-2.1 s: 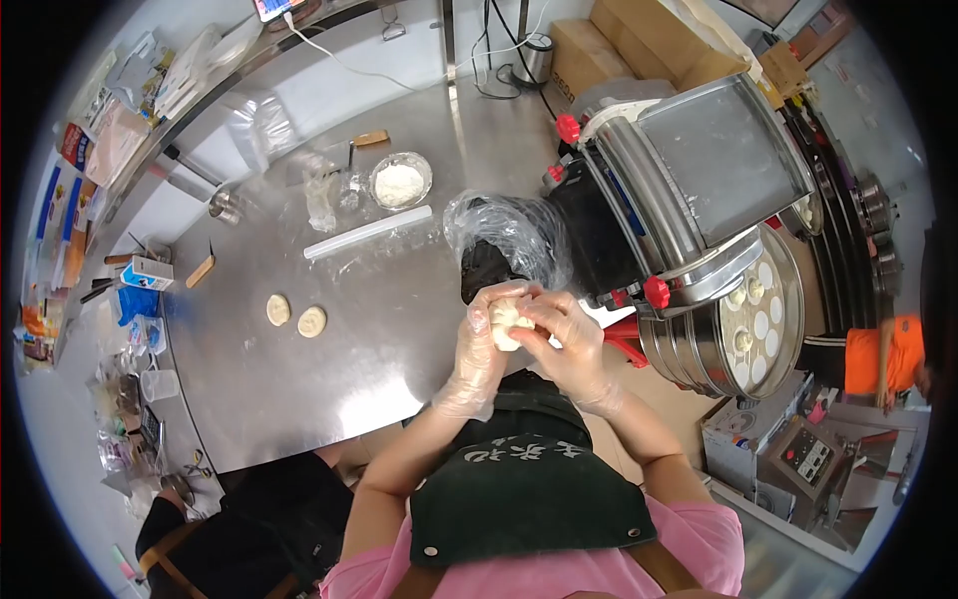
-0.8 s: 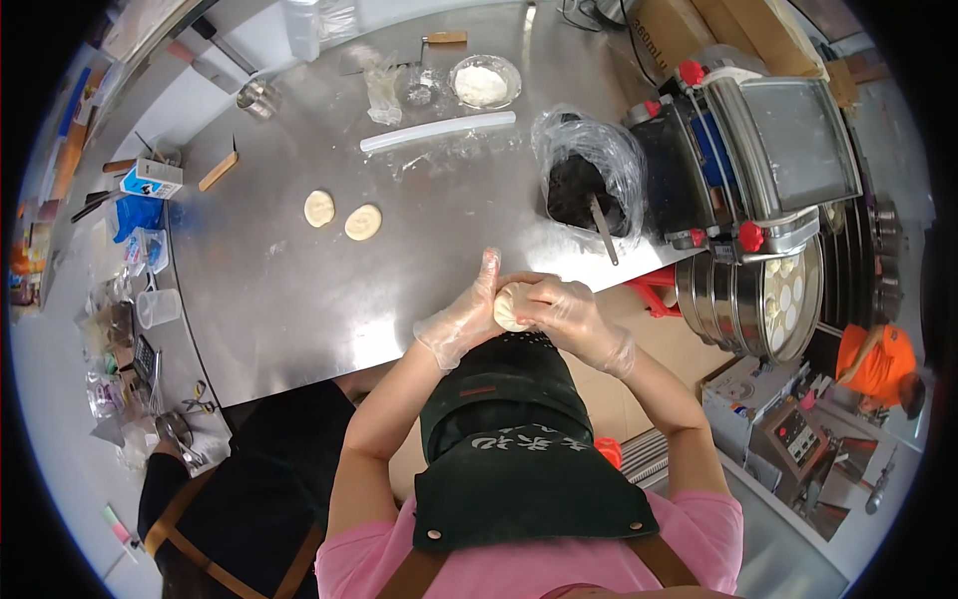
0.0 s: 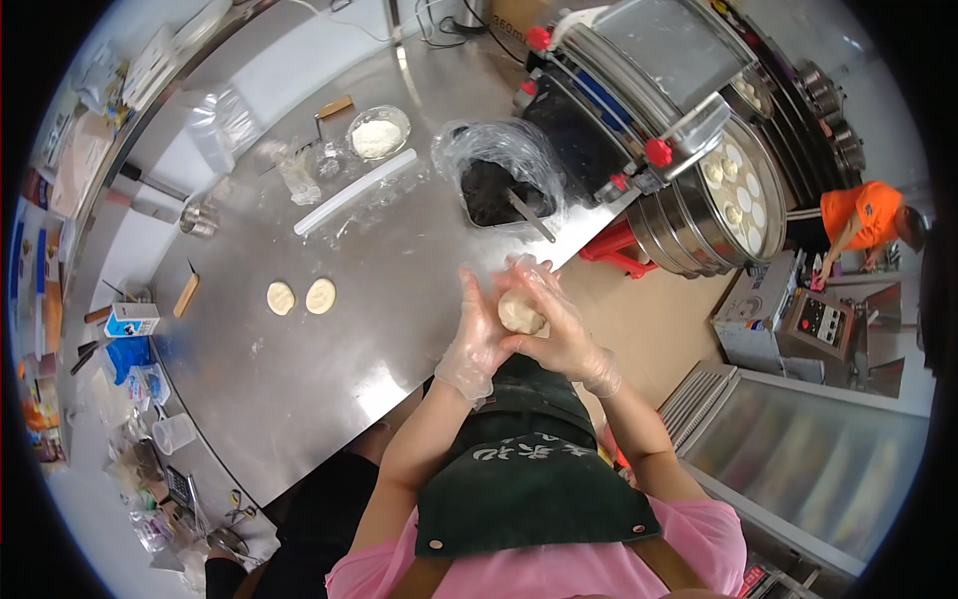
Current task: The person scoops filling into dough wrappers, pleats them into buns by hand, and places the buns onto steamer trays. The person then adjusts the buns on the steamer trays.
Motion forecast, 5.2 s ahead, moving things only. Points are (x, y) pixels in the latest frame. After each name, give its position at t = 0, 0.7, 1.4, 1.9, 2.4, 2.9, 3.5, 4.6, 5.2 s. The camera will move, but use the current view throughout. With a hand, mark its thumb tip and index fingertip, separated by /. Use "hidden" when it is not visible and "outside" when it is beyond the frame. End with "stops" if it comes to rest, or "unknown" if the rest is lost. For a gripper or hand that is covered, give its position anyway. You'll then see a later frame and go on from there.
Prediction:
pleated white bun: (521, 311) (713, 289) (755, 243) (762, 210) (740, 200) stops
left hand: (457, 270)/(535, 257) (683, 245)/(709, 249) (733, 208)/(746, 242) (731, 179)/(722, 202) (718, 178)/(712, 194) (714, 186)/(705, 196) (650, 253)/(641, 244) (448, 317)/(461, 306) (391, 384)/(402, 368)
right hand: (499, 342)/(520, 263) (687, 301)/(720, 259) (736, 255)/(764, 228) (749, 219)/(755, 205) (732, 211)/(737, 196) (745, 210)/(750, 201) (698, 244)/(691, 240) (600, 272)/(593, 269) (332, 290)/(340, 280)

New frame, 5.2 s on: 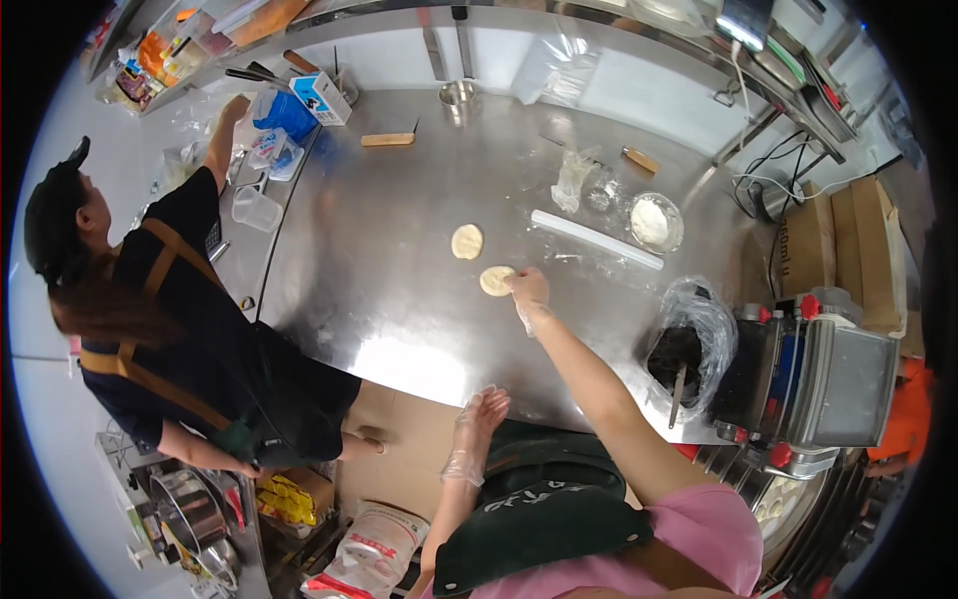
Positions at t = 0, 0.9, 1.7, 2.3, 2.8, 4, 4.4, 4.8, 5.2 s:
round dough wrapper / bun: (498, 280) (586, 356) (622, 359) (632, 361) (630, 358) (644, 343) (677, 357) (686, 360) (673, 357)
flat metal filling spatula: (678, 394) (678, 394) (676, 392) (662, 396) (657, 391) (678, 384) stops
left hand: (477, 394)/(492, 388) (576, 351)/(585, 339) (620, 365)/(620, 348) (629, 364)/(632, 355) (626, 353)/(630, 350) (635, 325)/(641, 328) (665, 330)/(676, 342) (680, 353)/(686, 337) (663, 356)/(672, 340)
right hand: (504, 278)/(515, 277) (580, 355)/(584, 347) (666, 407)/(674, 392) (661, 409)/(655, 401) (651, 406)/(652, 393) (668, 401)/(676, 385) (666, 412)/(680, 384) (663, 414)/(680, 390) (660, 416)/(674, 391)

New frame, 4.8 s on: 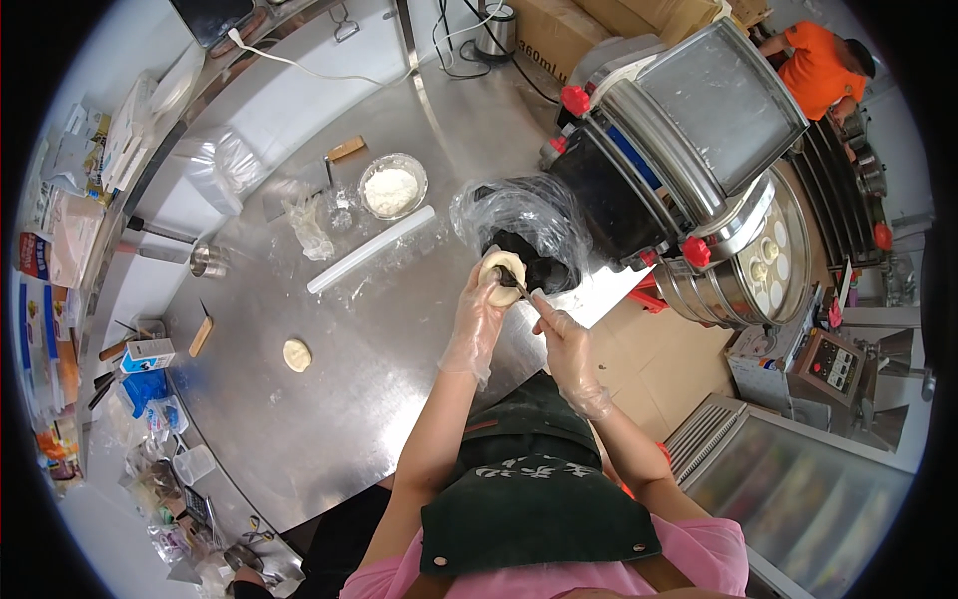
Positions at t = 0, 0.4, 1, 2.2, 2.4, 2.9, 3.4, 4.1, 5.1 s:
round dough wrapper / bun: (501, 279) (495, 283) (495, 279) (457, 300) (459, 297) (491, 282) (502, 281) (568, 296) (788, 334)
left hand: (499, 273)/(496, 250) (495, 284)/(492, 261) (505, 285)/(494, 259) (456, 302)/(451, 283) (458, 300)/(454, 283) (478, 275)/(489, 265) (510, 287)/(498, 259) (574, 305)/(574, 273) (793, 339)/(790, 326)
right hand: (543, 329)/(534, 298) (541, 334)/(529, 304) (539, 327)/(527, 296) (538, 303)/(527, 301) (540, 308)/(530, 301) (539, 331)/(521, 303) (547, 336)/(538, 311) (562, 328)/(566, 314) (759, 383)/(762, 377)

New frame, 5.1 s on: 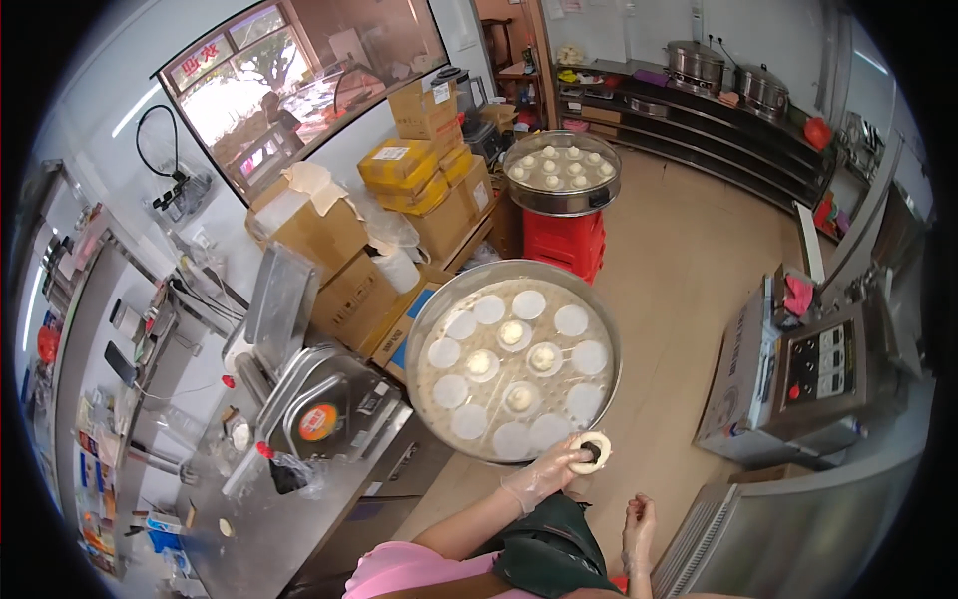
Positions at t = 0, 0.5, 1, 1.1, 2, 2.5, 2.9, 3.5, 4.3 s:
round dough wrapper / bun: (588, 452) (642, 360) (646, 310) (645, 288) (613, 179) (611, 128) (609, 123) (596, 122) (598, 120)
left hand: (591, 458)/(602, 436) (647, 361)/(642, 345) (652, 307)/(640, 297) (649, 286)/(637, 277) (619, 174)/(609, 175) (610, 125)/(604, 128) (609, 122)/(605, 124) (599, 122)/(590, 122) (598, 118)/(590, 118)
right hand: (631, 508)/(636, 497) (698, 393)/(695, 387) (713, 302)/(709, 299) (706, 287)/(701, 284) (676, 196)/(671, 196) (635, 127)/(629, 116) (621, 126)/(618, 119) (609, 125)/(607, 116) (608, 122)/(604, 113)

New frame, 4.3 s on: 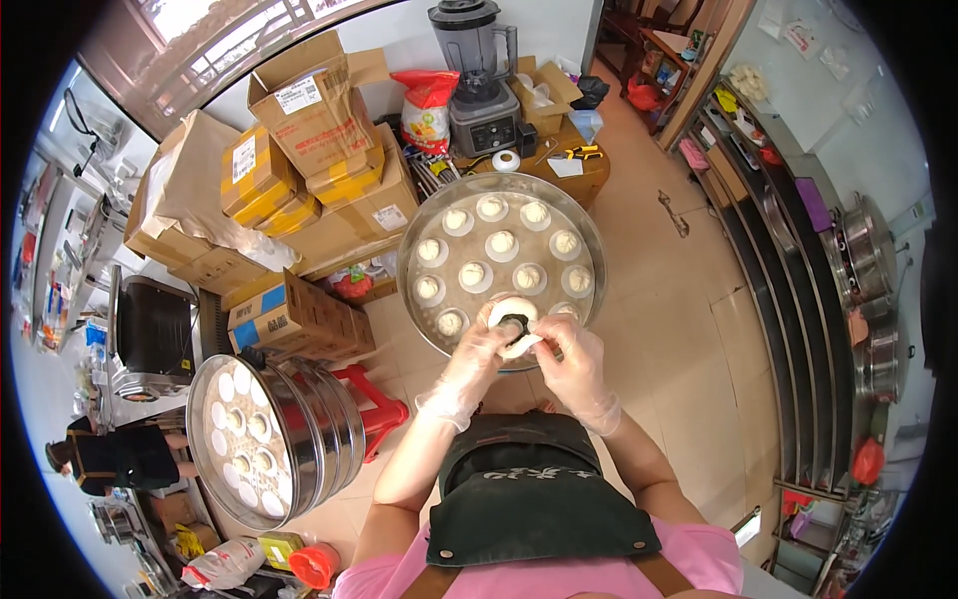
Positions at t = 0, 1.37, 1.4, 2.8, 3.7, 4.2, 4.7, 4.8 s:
round dough wrapper / bun: (513, 326) (539, 333) (539, 334) (653, 324) (740, 129) (710, 66) (668, 24) (656, 15)
left hand: (517, 325)/(518, 300) (544, 327)/(550, 305) (544, 330)/(551, 307) (650, 326)/(665, 303) (738, 131)/(742, 126) (707, 67)/(706, 63) (667, 25)/(661, 23) (659, 17)/(653, 14)
right hand: (533, 344)/(536, 329) (553, 343)/(560, 332) (552, 346)/(559, 336) (654, 343)/(667, 331) (743, 138)/(746, 129) (712, 69)/(713, 65) (671, 24)/(669, 19) (661, 13)/(660, 10)

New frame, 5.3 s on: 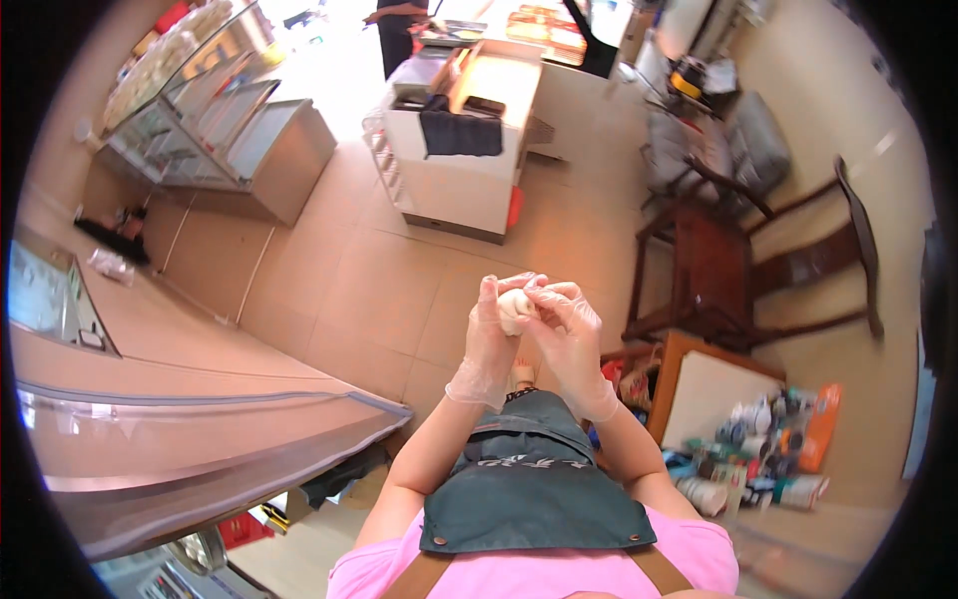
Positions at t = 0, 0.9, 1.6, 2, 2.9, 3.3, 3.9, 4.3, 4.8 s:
round dough wrapper / bun: (515, 311) (305, 145) (272, 80) (295, 49) (317, 25) (329, 10) (342, 20) (343, 19) (319, 25)
left hand: (477, 278)/(525, 281) (295, 139)/(327, 134) (263, 80)/(281, 78) (295, 53)/(305, 48) (321, 36)/(327, 28) (326, 9)/(343, 10) (350, 15)/(356, 18) (352, 18)/(358, 19) (309, 22)/(324, 20)
right hand: (524, 316)/(531, 296) (312, 137)/(296, 129) (274, 79)/(272, 74) (292, 44)/(291, 40) (316, 14)/(313, 15) (327, 8)/(329, 3) (340, 18)/(340, 14) (340, 13)/(341, 9) (349, 14)/(349, 7)

